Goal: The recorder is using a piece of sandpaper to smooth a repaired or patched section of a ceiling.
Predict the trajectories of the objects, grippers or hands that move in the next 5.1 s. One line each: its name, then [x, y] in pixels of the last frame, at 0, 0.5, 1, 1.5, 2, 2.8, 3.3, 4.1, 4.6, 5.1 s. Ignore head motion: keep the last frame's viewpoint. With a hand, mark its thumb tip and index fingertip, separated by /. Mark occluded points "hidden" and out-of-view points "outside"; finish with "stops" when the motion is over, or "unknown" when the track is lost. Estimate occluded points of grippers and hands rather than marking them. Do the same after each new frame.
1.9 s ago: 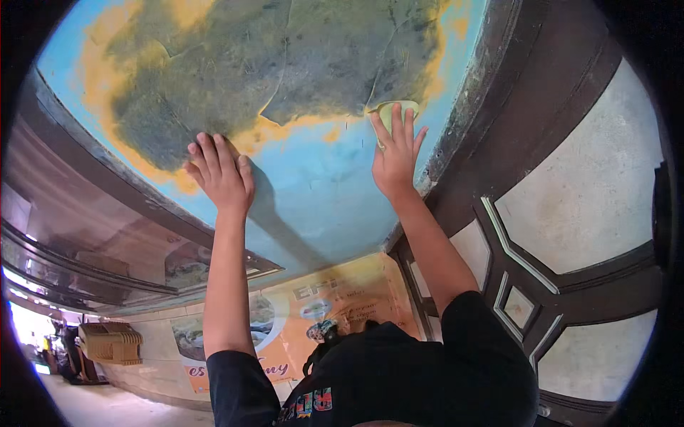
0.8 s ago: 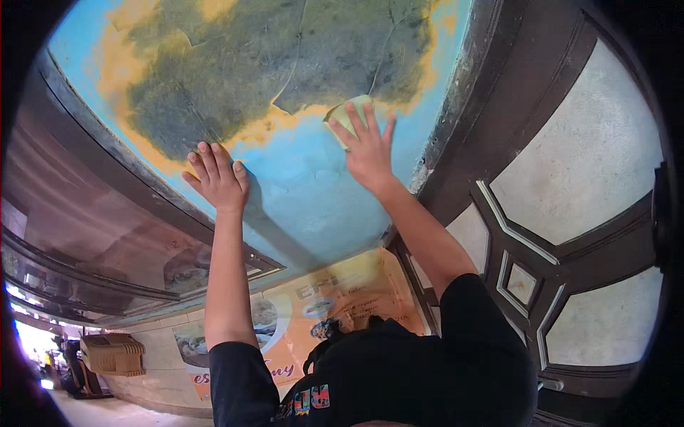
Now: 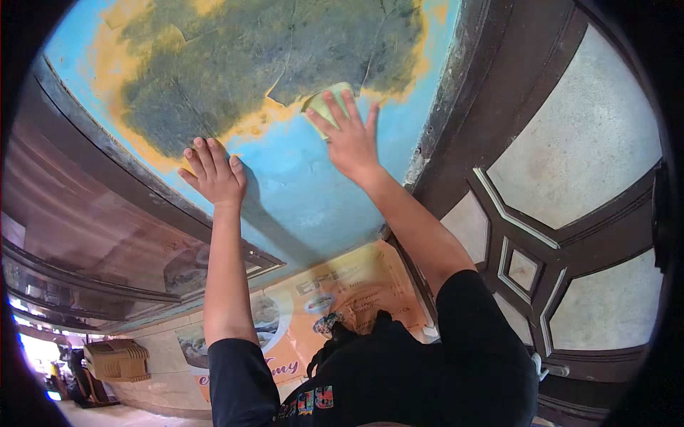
folded pale green sandpaper: [329, 108] [339, 100] [320, 105] [327, 114] [348, 104] [345, 97] [285, 109] [260, 125] [265, 111] [255, 118]
right hand: [334, 134]/[308, 111] [335, 129]/[313, 103] [324, 133]/[303, 105] [330, 141]/[308, 116] [342, 130]/[326, 101] [338, 125]/[325, 95] [302, 132]/[270, 114] [282, 141]/[248, 130] [282, 135]/[249, 123] [274, 139]/[240, 128]

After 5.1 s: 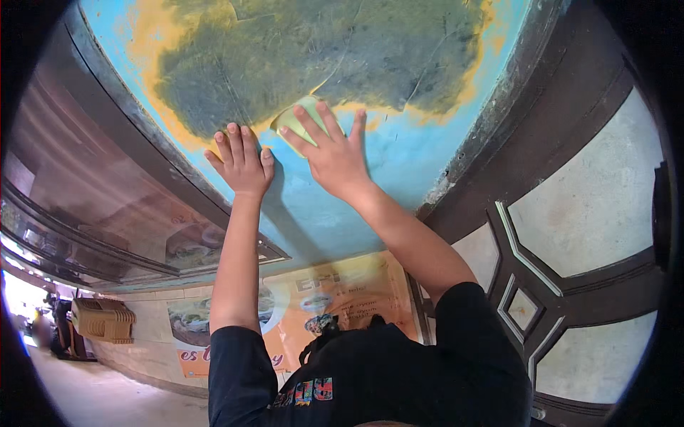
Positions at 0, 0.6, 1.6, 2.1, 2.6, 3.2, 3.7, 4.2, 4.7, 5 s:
folded pale green sandpaper: [300, 124] [366, 118] [421, 120] [424, 127] [440, 123] [403, 130] [421, 120] [407, 105] [385, 100] [376, 117]
right hand: [316, 149]/[284, 132] [370, 143]/[345, 121] [405, 143]/[401, 115] [409, 141]/[414, 114] [419, 133]/[427, 110] [391, 147]/[395, 122] [398, 135]/[404, 111] [381, 121]/[387, 94] [358, 119]/[358, 92] [355, 137]/[353, 110]

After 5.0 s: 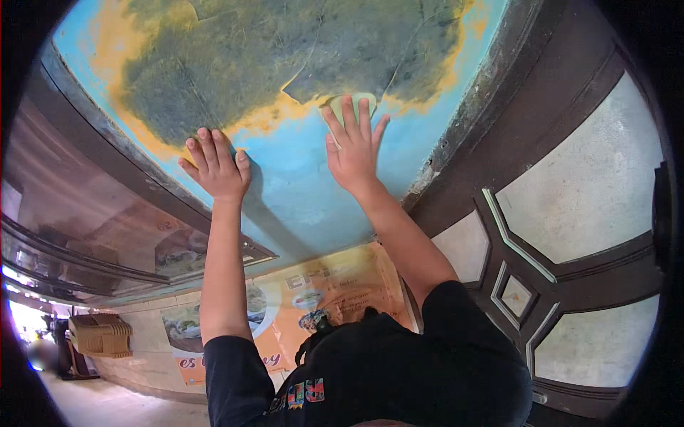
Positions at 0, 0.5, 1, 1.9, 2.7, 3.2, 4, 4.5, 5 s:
folded pale green sandpaper: [349, 114] [349, 106] [267, 147] [302, 127] [385, 105] [394, 97] [428, 94] [395, 94] [369, 113]
right hand: [328, 137]/[323, 109] [324, 129]/[324, 101] [270, 164]/[249, 145] [291, 154]/[274, 131] [358, 128]/[358, 98] [372, 120]/[372, 91] [406, 104]/[416, 80] [374, 115]/[377, 87] [357, 134]/[354, 106]

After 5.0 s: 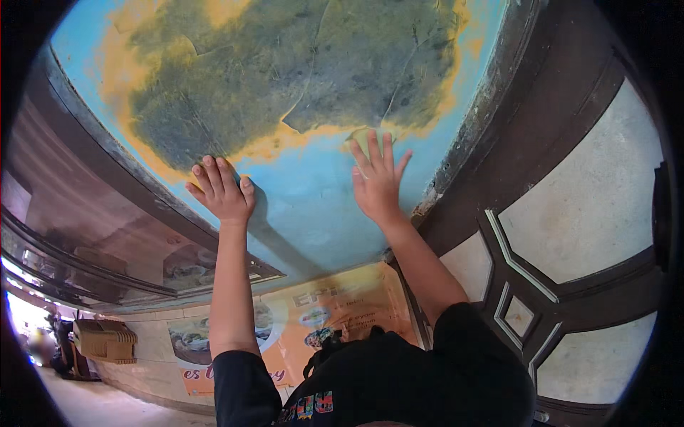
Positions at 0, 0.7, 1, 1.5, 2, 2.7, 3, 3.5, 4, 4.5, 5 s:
folded pale green sandpaper: [370, 147] [397, 126] [414, 130] [366, 135] [342, 146] [353, 141] [364, 149] [354, 134] [341, 149] [370, 139] [390, 153]
right hand: [357, 169]/[354, 141] [376, 149]/[377, 119] [391, 149]/[397, 119] [346, 160]/[341, 131] [336, 171]/[327, 145] [335, 167]/[331, 136] [349, 170]/[347, 142] [333, 160]/[333, 130] [329, 174]/[325, 145] [356, 160]/[354, 135] [374, 171]/[376, 148]

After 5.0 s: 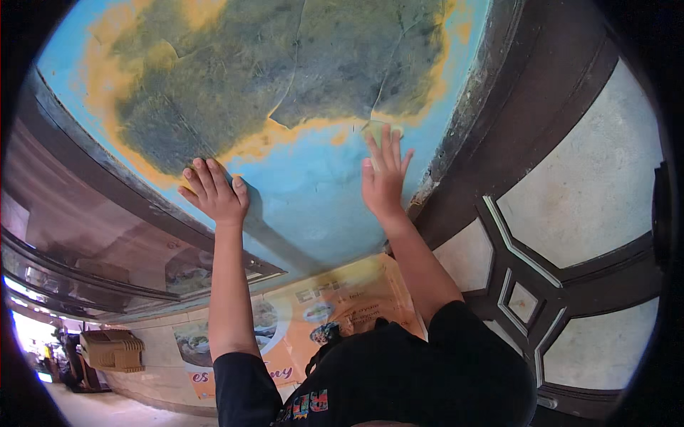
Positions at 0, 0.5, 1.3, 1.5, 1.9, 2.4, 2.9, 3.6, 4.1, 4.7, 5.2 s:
folded pale green sandpaper: [382, 141] [411, 131] [405, 133] [401, 116] [411, 123] [376, 133] [385, 146] [353, 144] [389, 147] [380, 131] [357, 137]
right hand: [366, 161]/[367, 136] [394, 143]/[398, 119] [384, 146]/[385, 122] [387, 135]/[388, 109] [398, 140]/[402, 114] [363, 159]/[357, 132] [372, 165]/[369, 140] [345, 169]/[337, 143] [374, 164]/[373, 139] [364, 151]/[366, 124] [344, 160]/[339, 134]

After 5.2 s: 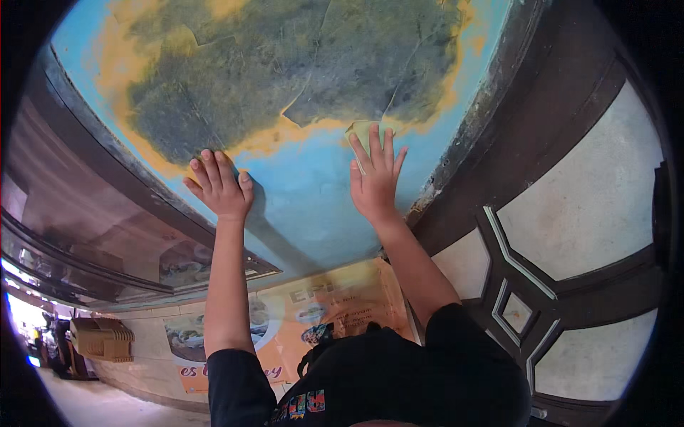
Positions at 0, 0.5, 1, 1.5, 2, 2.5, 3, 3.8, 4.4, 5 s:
folded pale green sandpaper: [369, 142] [388, 150] [405, 144] [390, 145] [370, 132] [367, 137] [383, 134] [392, 135] [338, 142] [379, 135]
right hand: [355, 164]/[351, 137] [370, 168]/[368, 145] [384, 159]/[389, 133] [375, 163]/[374, 137] [362, 150]/[361, 130] [363, 153]/[359, 133] [368, 158]/[363, 136] [370, 160]/[368, 137] [345, 167]/[330, 145] [367, 160]/[362, 135]

